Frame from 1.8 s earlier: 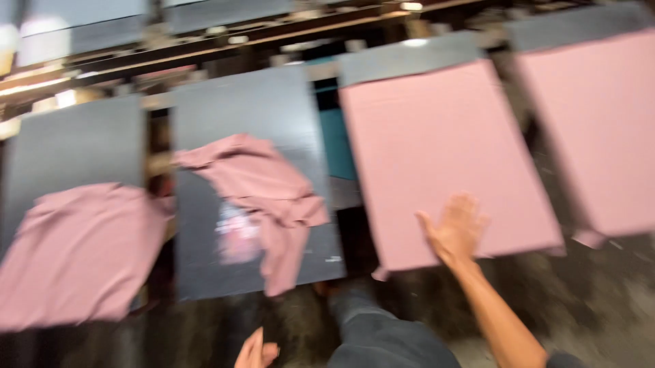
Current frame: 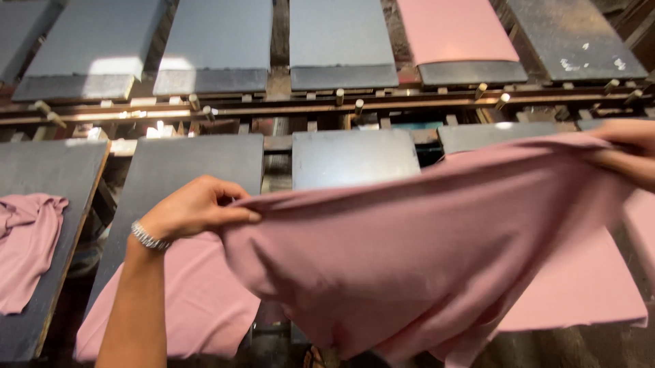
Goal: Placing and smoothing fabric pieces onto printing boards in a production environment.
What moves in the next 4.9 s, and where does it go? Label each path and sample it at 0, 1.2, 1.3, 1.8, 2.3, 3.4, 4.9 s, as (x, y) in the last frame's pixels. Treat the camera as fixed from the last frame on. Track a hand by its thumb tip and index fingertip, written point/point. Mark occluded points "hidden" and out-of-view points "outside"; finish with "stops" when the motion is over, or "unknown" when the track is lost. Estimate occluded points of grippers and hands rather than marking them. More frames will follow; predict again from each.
pink fabric piece: (409, 250) (357, 193) (357, 192) (362, 231) (363, 244) stops
left hand: (262, 211)/(243, 221) (289, 270)/(280, 262) (289, 285)/(279, 273) (282, 336)/(272, 319) (286, 363)/(276, 345) (285, 172)/(281, 171) (351, 184)/(340, 167)
right hand: (566, 142)/(543, 135) (450, 260)/(451, 255) (455, 274)/(457, 267) (475, 325)/(475, 308) (477, 347)/(479, 330) (431, 157)/(429, 157) (357, 185)/(362, 167)

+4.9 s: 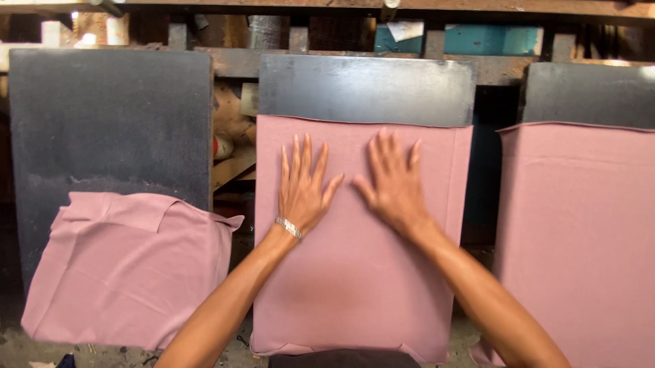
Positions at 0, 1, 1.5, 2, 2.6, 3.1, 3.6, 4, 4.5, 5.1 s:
pink fabric piece: (128, 271) (128, 271) (128, 271) (128, 271) (129, 284) outside outside outside outside outside
left hand: (341, 179)/(328, 146) (321, 366)/(315, 343) unknown
right hand: (350, 183)/(365, 146) (384, 285)/(425, 258) (398, 337)/(439, 316) (360, 303)/(380, 290) (106, 233)/(76, 200) outside unknown

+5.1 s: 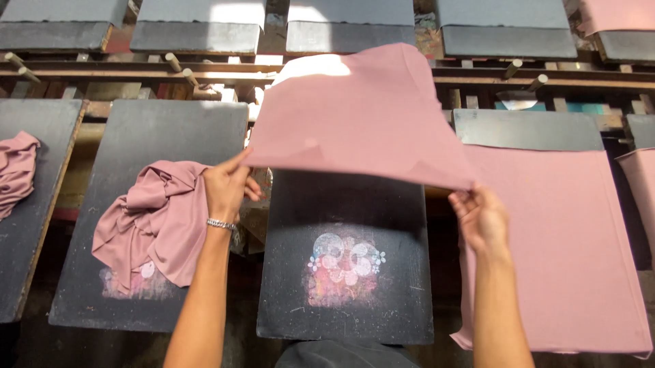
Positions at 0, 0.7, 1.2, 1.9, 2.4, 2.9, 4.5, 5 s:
pink fabric piece: (353, 118) (341, 202) (341, 240) (345, 242) (346, 238) (352, 220) (335, 209) (335, 209)
left hand: (246, 172)/(249, 149) (254, 285)/(240, 262) (249, 333)/(237, 306) (251, 326)/(244, 308) (266, 161)/(270, 165) (267, 146)/(268, 141) (354, 157)/(340, 135) (318, 260)/(324, 239)
right hand: (477, 183)/(472, 184) (445, 302)/(448, 297) (457, 357)/(461, 346) (444, 329)/(451, 324) (420, 166)/(419, 169) (452, 150)/(447, 151) (362, 167)/(364, 151) unknown

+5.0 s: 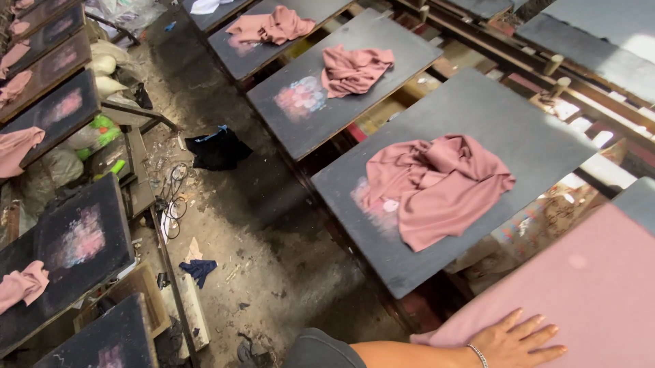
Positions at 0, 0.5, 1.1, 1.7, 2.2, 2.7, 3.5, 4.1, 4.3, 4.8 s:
pink fabric piece: (438, 187) (438, 187) (432, 198) (383, 128) (434, 192) outside (428, 152) (394, 179) (394, 181) (398, 179)
left hand: (534, 360)/(561, 350) (383, 314)/(386, 314) (420, 162)/(422, 161) (315, 25)/(325, 27) (341, 55)/(352, 58) outside (331, 153)/(334, 142) (297, 185)/(301, 171) (295, 193)/(299, 179) (325, 152)/(330, 150)

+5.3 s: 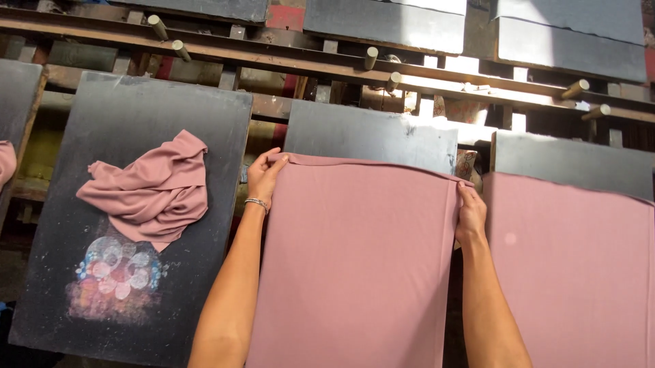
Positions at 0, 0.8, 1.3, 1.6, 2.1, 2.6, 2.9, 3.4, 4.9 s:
pink fabric piece: (358, 266) (357, 251) (362, 263) stops
pink fabric piece with neckline: (152, 190) (152, 190) (152, 190) (152, 190) (152, 190) (152, 190) (152, 190) (158, 189) outside
left hand: (288, 156)/(282, 150) (273, 136)/(267, 136) (360, 201)/(357, 173) (360, 169)/(351, 141) (341, 287)/(334, 254) outside outside (118, 209)/(114, 189) outside
right hand: (463, 182)/(460, 182) (466, 164)/(469, 163) (369, 211)/(368, 183) (374, 183)/(378, 159) (364, 292)/(392, 268) (361, 360)/(393, 336) (213, 350)/(237, 309) (186, 184)/(188, 172) outside

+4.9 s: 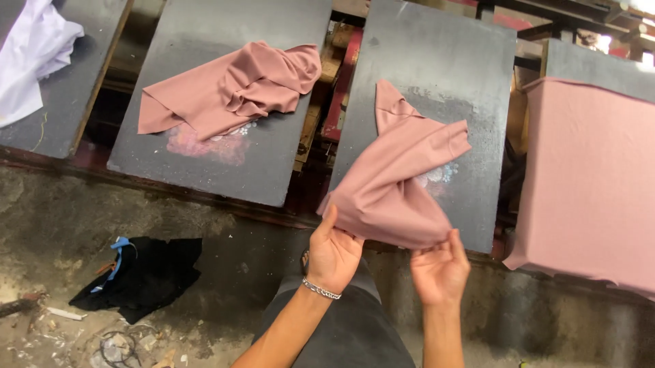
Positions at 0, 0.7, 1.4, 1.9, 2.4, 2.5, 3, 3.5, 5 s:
pink fabric piece with neckline: (394, 179) (483, 145) (405, 168) (543, 180) outside outside (447, 80) (432, 131) (427, 139)
left hand: (332, 203)/(347, 190) (368, 24)/(364, 10) (382, 264)/(383, 253) (362, 158)/(362, 151) outside outside (357, 113)/(340, 98) (332, 194)/(313, 173) (374, 50)/(370, 45)
right hand: (450, 229)/(444, 223) outside (413, 242)/(378, 235) outside outside outside (518, 157)/(512, 158) (517, 219)/(514, 223) (519, 81)/(524, 74)

